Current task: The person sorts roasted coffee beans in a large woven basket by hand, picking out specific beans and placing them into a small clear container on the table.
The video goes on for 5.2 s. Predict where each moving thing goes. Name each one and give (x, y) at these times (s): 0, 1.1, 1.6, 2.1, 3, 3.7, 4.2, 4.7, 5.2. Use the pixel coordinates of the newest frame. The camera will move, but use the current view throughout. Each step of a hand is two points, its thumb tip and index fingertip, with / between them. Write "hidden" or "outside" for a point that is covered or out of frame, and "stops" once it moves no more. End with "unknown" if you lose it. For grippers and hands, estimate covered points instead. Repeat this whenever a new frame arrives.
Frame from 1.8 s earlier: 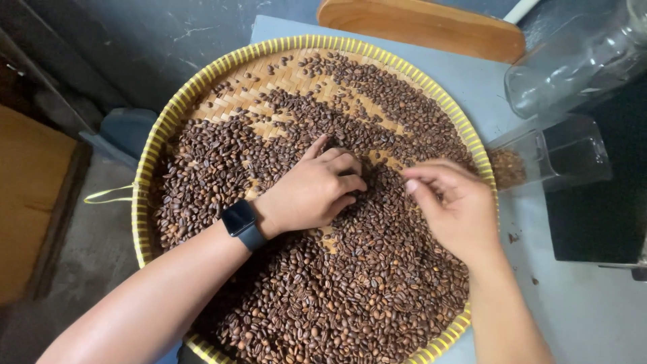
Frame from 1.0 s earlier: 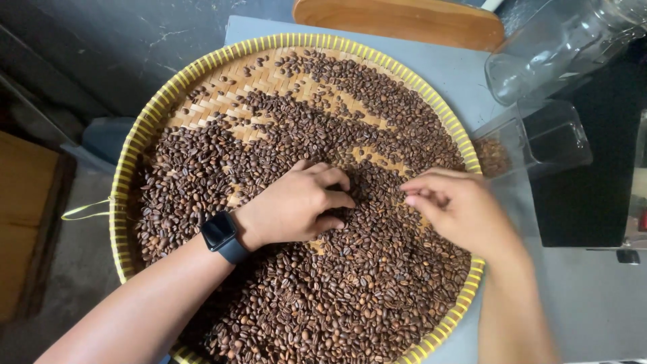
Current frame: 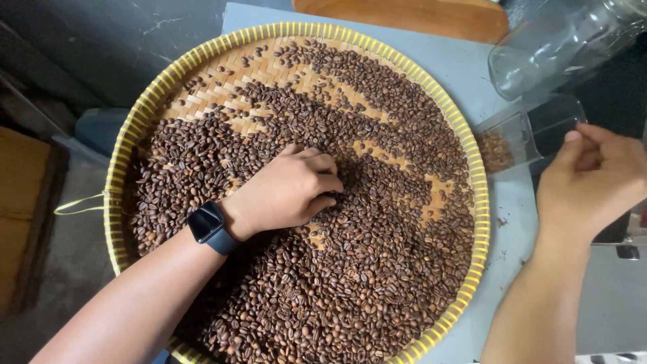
pile of roasted coffee beans: (315, 226) (315, 226) (315, 226) (315, 226) (315, 226) (315, 226) (315, 226) (320, 221) (328, 233)
left hand: (335, 207)/(337, 199) (333, 211)/(335, 205) (332, 209)/(334, 203) (334, 210)/(338, 203) (336, 202)/(328, 200) (333, 195)/(335, 186) (331, 196)/(334, 186) (311, 160)/(282, 108) (356, 216)/(351, 151)
right hand: (579, 135)/(578, 127) (438, 241)/(427, 243) (480, 202)/(469, 193) (579, 139)/(578, 134) (421, 186)/(410, 174) (408, 199)/(393, 195) (406, 197)/(395, 194) (377, 278)/(370, 236) (359, 290)/(354, 278)

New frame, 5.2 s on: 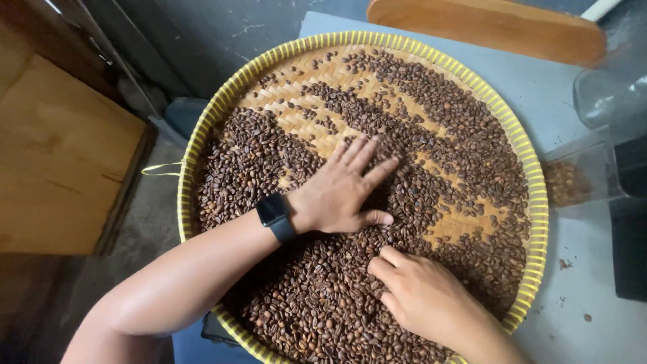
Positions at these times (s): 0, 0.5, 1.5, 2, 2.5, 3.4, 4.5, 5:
pile of roasted coffee beans: (364, 231) (371, 237) (374, 229) (369, 226) (363, 217) (358, 211) (354, 216) (354, 216)
left hand: (395, 220)/(400, 156) (317, 144)/(309, 114) (410, 271)/(419, 199) (382, 202)/(396, 181) (377, 194)/(391, 174) (371, 304)/(426, 218) (370, 217)/(388, 214) (363, 212)/(378, 216)
right hand: (385, 295)/(382, 282) (382, 268)/(389, 271) (433, 225)/(420, 216) (442, 212)/(431, 207) (415, 223)/(434, 176) (428, 212)/(420, 196) (385, 265)/(379, 257) (401, 246)/(398, 242)

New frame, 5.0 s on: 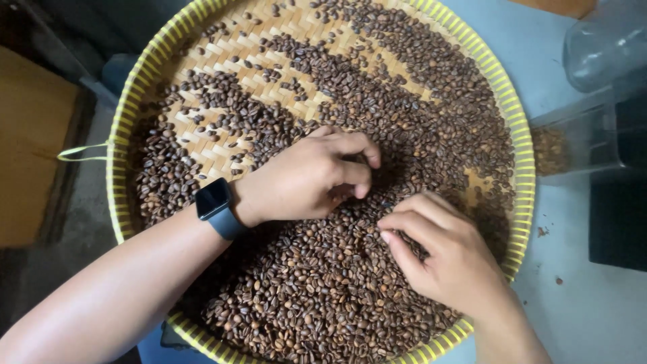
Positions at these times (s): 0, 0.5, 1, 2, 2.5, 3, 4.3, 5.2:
pile of roasted coffee beans: (334, 202) (334, 202) (334, 202) (334, 202) (334, 202) (333, 208) (310, 227) (311, 234)
left hand: (342, 194)/(360, 200) (365, 211)/(375, 198) (363, 211)/(378, 198) (363, 207)/(378, 194) (366, 197)/(374, 175) (322, 125)/(306, 67) (321, 115)/(307, 60) (313, 116)/(302, 66)
right hand: (387, 233)/(383, 228) outside (582, 142)/(601, 136) outside (587, 152)/(588, 148) (421, 245)/(404, 225) (337, 189)/(322, 162) (332, 213)/(316, 199)

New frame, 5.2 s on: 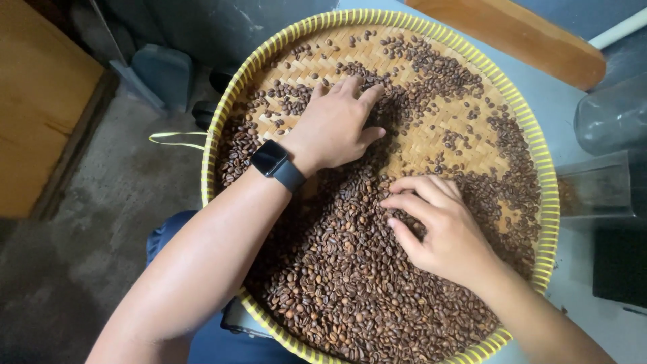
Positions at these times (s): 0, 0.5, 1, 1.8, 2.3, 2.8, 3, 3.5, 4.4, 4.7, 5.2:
pile of roasted coffee beans: (369, 238) (375, 224) (375, 224) (375, 224) (375, 224) (375, 224) (375, 224) (377, 230) (377, 226) stops
single light brown coffee bean: hidden (376, 202) (460, 223) (466, 215) (467, 214) hidden hidden hidden hidden hidden hidden
left hand: (383, 135)/(378, 91) (383, 130)/(377, 85) (389, 136)/(394, 93) (472, 219)/(477, 217) (474, 217)/(479, 219) (424, 188)/(487, 163) (430, 192)/(480, 175) (394, 150)/(399, 104) (469, 242)/(484, 210) (430, 159)/(431, 117) (439, 191)/(437, 129)
right hand: (394, 221)/(382, 207) (380, 206)/(373, 202) (455, 232)/(464, 219) (458, 226)/(465, 216) (462, 228)/(464, 212) outside outside (541, 195)/(537, 187) (383, 328)/(378, 253) (396, 270)/(410, 221) (425, 237)/(431, 209)

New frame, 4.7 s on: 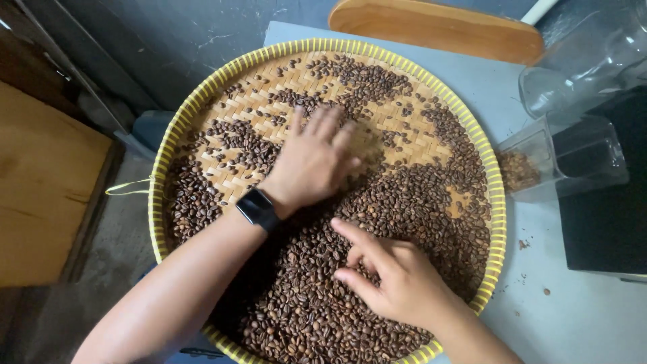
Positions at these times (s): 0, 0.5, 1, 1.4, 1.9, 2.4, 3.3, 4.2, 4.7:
pile of roasted coffee beans: (334, 233) (330, 232) (327, 230) (326, 229) (325, 227) (325, 222) (327, 223) (326, 216) (320, 211)
left hand: (362, 161)/(356, 122) (367, 189)/(365, 132) (395, 324)/(428, 252) (361, 294)/(390, 255) (345, 182)/(358, 127) (395, 130)/(388, 77) (361, 326)/(401, 277) (389, 230)/(400, 167) (408, 329)/(451, 307)
right hand: (340, 271)/(337, 221) (366, 235)/(366, 207) (420, 200)/(421, 193) (418, 201)/(418, 193) (418, 203)/(420, 194) (417, 204)/(418, 197) (438, 202)/(436, 196) (460, 197)/(462, 189) (465, 194)/(466, 188)

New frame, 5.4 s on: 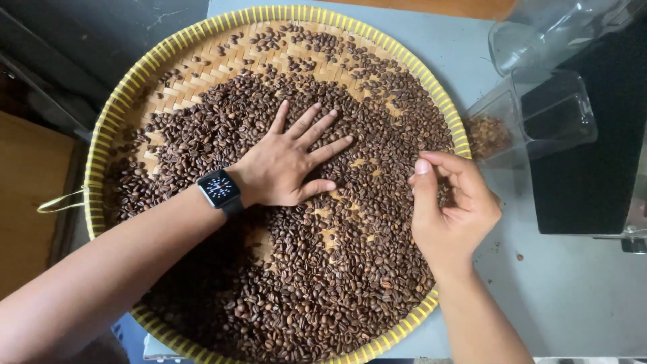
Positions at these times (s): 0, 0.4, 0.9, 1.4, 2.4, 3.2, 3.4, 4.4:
left hand: (338, 188)/(355, 139) (299, 223)/(312, 155) (318, 121)/(296, 57) (415, 159)/(412, 82) (268, 293)/(305, 214) (400, 270)/(430, 229) (412, 205)/(431, 148) (293, 184)/(301, 121)
right hand: (422, 162)/(423, 157) (423, 162)/(423, 156) (431, 159)/(432, 153) (436, 159)/(440, 151) (425, 160)/(424, 155) (438, 151)/(440, 147) (436, 152)/(439, 146) (422, 151)/(423, 147)

